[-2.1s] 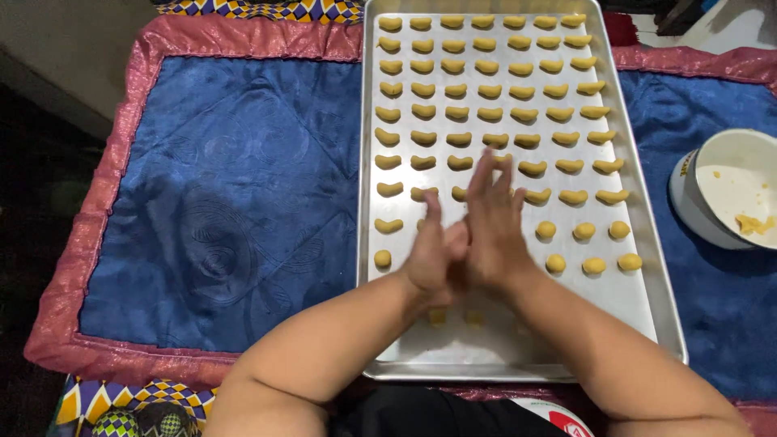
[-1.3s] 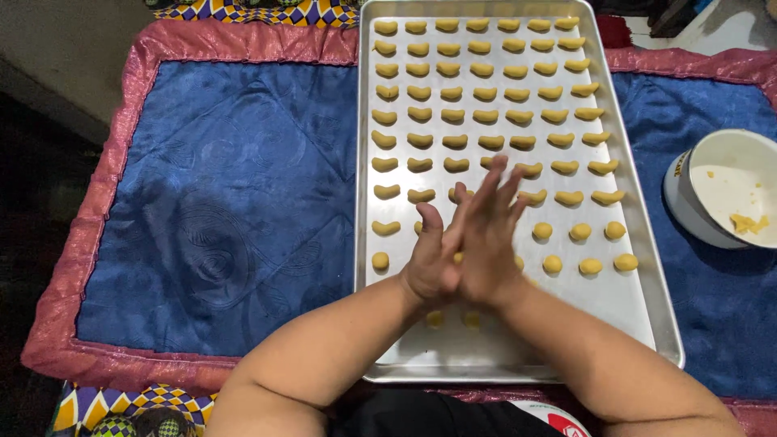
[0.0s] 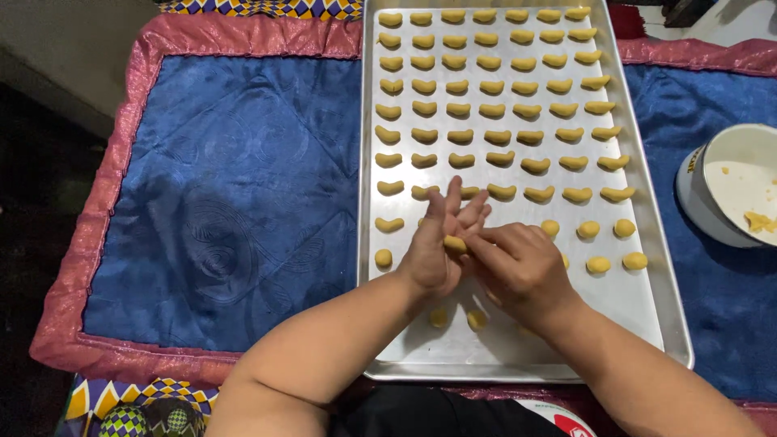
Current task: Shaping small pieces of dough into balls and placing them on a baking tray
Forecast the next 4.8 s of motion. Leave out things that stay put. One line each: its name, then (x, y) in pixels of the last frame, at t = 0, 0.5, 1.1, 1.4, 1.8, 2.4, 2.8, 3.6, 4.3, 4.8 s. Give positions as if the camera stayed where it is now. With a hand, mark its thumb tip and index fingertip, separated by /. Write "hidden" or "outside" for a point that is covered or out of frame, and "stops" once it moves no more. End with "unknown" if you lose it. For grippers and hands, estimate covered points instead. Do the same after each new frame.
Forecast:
yellow dough piece: (455, 244) (487, 230) (510, 220) (512, 223) (527, 228) stops
yellow dough piece: hidden hidden hidden hidden (549, 232) hidden hidden (508, 251) (495, 236) (516, 254)
left hand: (426, 190)/(458, 180) (474, 196)/(484, 210) (454, 181)/(450, 175) (458, 182)/(454, 176) (460, 182)/(452, 173) (490, 181)/(544, 203) (476, 177)/(555, 188) (476, 182)/(558, 212) (497, 177)/(530, 192) (477, 189)/(551, 209)
right hand: (466, 249)/(464, 244) (488, 237)/(481, 238) (517, 232)/(511, 223) (519, 235)/(508, 223) (545, 244)/(544, 233) (503, 261)/(524, 163) (506, 216)/(538, 160) (533, 244)/(541, 218) (543, 288)/(532, 275) (540, 250)/(535, 201)

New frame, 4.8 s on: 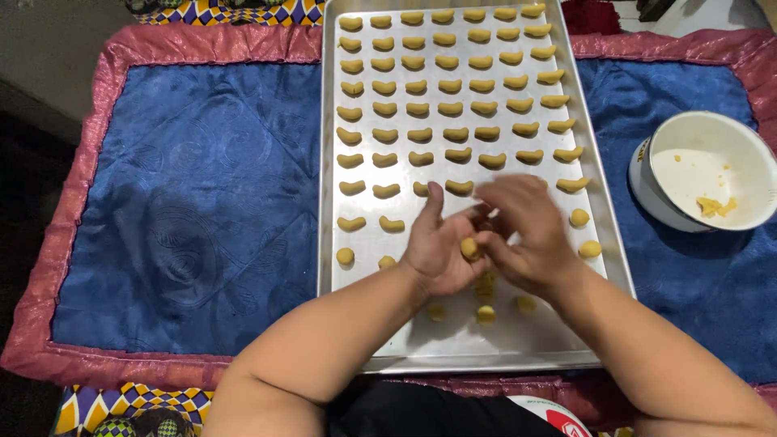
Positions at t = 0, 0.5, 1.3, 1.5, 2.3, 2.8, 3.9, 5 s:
left hand: (428, 186)/(500, 203) (408, 333)/(450, 182) (425, 192)/(498, 200) (423, 195)/(495, 199) (413, 186)/(504, 184) (443, 163)/(521, 182) (416, 212)/(484, 180) (404, 190)/(493, 170)
right hand: (475, 242)/(475, 195) (435, 279)/(460, 176) (409, 340)/(439, 219) (454, 240)/(508, 148) (455, 241)/(500, 147) (448, 221)/(495, 158) (463, 260)/(512, 148) (459, 233)/(510, 142)

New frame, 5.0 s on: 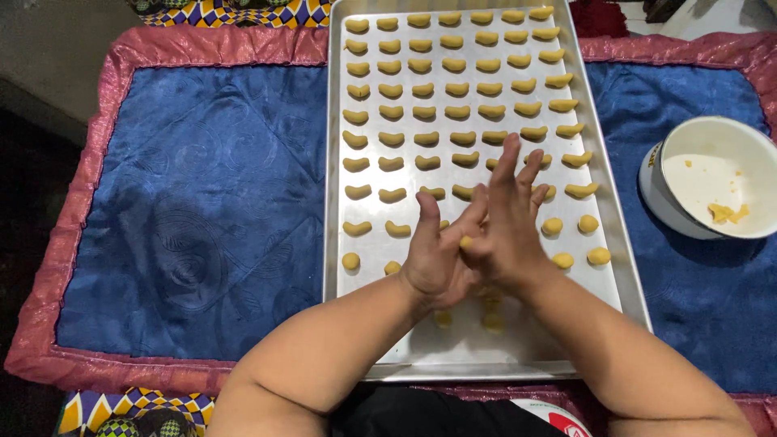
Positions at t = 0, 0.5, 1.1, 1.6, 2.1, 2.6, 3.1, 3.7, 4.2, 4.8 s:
yellow dough piece: (466, 243) (461, 236) (499, 221) (519, 213) (514, 219) (513, 221) (520, 220) stops
yellow dough piece: (552, 226) (552, 226) (552, 226) hidden hidden hidden (546, 225) (496, 226) (448, 227) hidden
left hand: (411, 194)/(500, 174) (405, 184)/(476, 178) (501, 213)/(467, 181) (452, 180)/(437, 175) (425, 164)/(420, 150) (411, 164)/(410, 147) (451, 182)/(454, 171) (463, 192)/(496, 210) (434, 171)/(484, 182) (399, 183)/(485, 189)
right hand: (464, 236)/(518, 145) (461, 248)/(465, 235) (478, 253)/(484, 266) (521, 223)/(521, 217) (521, 225)/(516, 200) (515, 233)/(512, 222) (543, 239)/(540, 219) (468, 252)/(458, 244) (502, 286)/(492, 266) (423, 346)/(420, 228)

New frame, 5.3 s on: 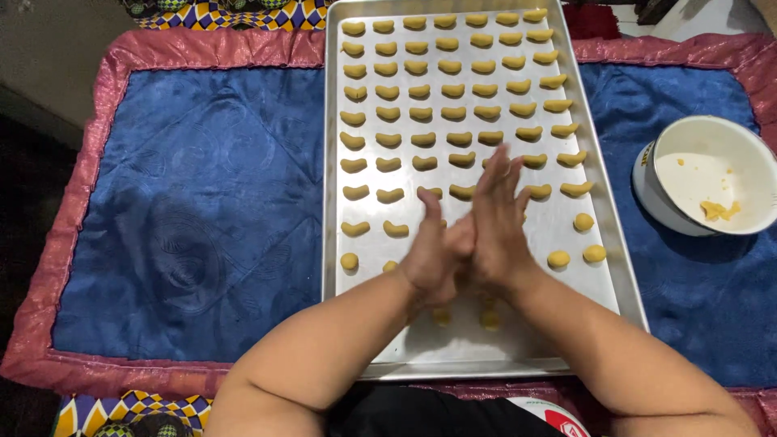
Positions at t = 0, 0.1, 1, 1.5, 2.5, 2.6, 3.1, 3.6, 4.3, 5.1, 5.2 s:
yellow dough piece: hidden hidden hidden hidden hidden (458, 261) (457, 252) (456, 245) (509, 232) (551, 222) (548, 221)
left hand: (407, 183)/(512, 192) (418, 184)/(505, 192) (420, 187)/(485, 193) (415, 195)/(496, 180) (411, 203)/(485, 180) (415, 195)/(497, 166) (415, 207)/(480, 183) (395, 187)/(481, 178) (506, 227)/(486, 195) (470, 191)/(457, 177) (465, 191)/(454, 176)
right hand: (442, 241)/(499, 159) (442, 227)/(488, 167) (417, 349)/(443, 229) (448, 234)/(487, 161) (429, 344)/(463, 213) (443, 293)/(483, 184) (470, 246)/(519, 143) (457, 259)/(467, 212) (477, 265)/(484, 274) (557, 230)/(551, 215) (552, 228)/(547, 216)

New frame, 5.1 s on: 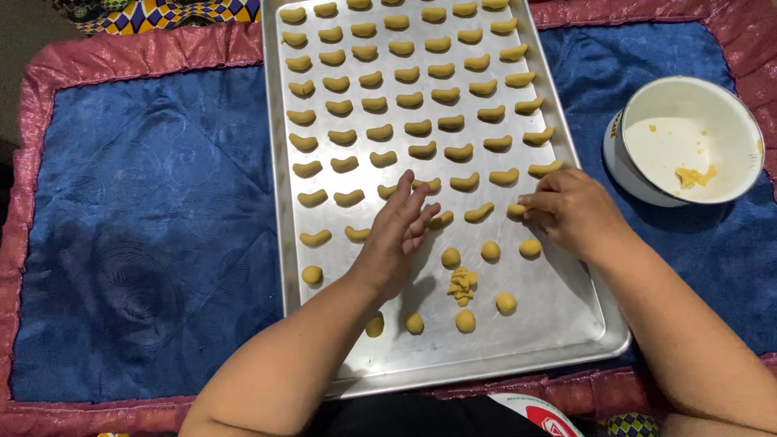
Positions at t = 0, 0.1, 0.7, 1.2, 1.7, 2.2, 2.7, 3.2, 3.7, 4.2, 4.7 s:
yellow dough piece: (545, 208) (546, 207) (550, 203) (403, 254) (401, 255) (400, 255) (399, 256) hidden hidden hidden hidden
left hand: (417, 195)/(411, 174) (411, 195)/(408, 174) (415, 194)/(418, 178) (386, 188)/(455, 203) (350, 186)/(446, 189) (288, 274)/(358, 151) (322, 176)/(432, 154) (377, 176)/(458, 172) (357, 205)/(438, 181) (339, 210)/(422, 178) (348, 213)/(430, 165)
right hand: (526, 215)/(519, 200) (522, 214)/(515, 201) (561, 208)/(545, 201) (413, 249)/(406, 213) (406, 240)/(414, 156) (373, 362)/(367, 254) (406, 233)/(427, 154) (417, 235)/(436, 156) (364, 351)/(391, 218) (381, 342)/(401, 210) (399, 275)/(443, 147)

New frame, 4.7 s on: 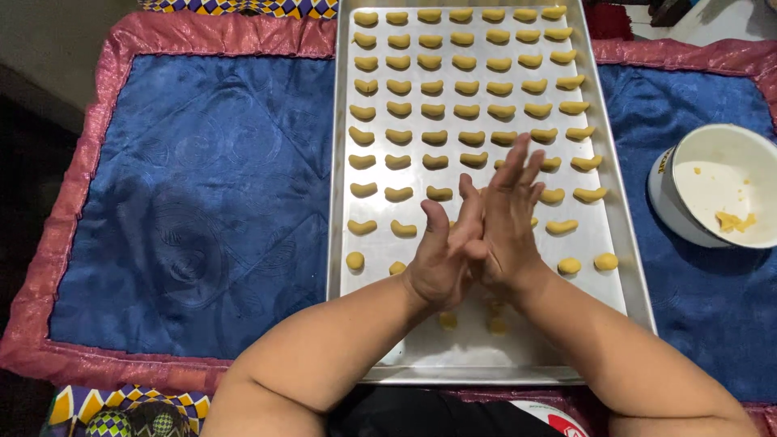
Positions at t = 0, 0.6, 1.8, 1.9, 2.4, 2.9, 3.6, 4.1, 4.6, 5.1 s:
yellow dough piece: hidden hidden (463, 242) (460, 244) (470, 241) (480, 239) (588, 231) (586, 227) hidden hidden
left hand: (426, 197)/(506, 165) (427, 197)/(481, 172) (422, 184)/(461, 168) (426, 183)/(460, 171) (480, 189)/(496, 198) (457, 179)/(485, 198) (502, 215)/(496, 198) stops
right hand: (466, 261)/(518, 151) (431, 338)/(471, 203) (466, 246)/(467, 232) (465, 243)/(465, 236) (473, 238)/(475, 238) (493, 230)/(492, 234) (600, 237)/(598, 232) (590, 236)/(589, 223) (549, 231)/(549, 223) (524, 230)/(522, 222)

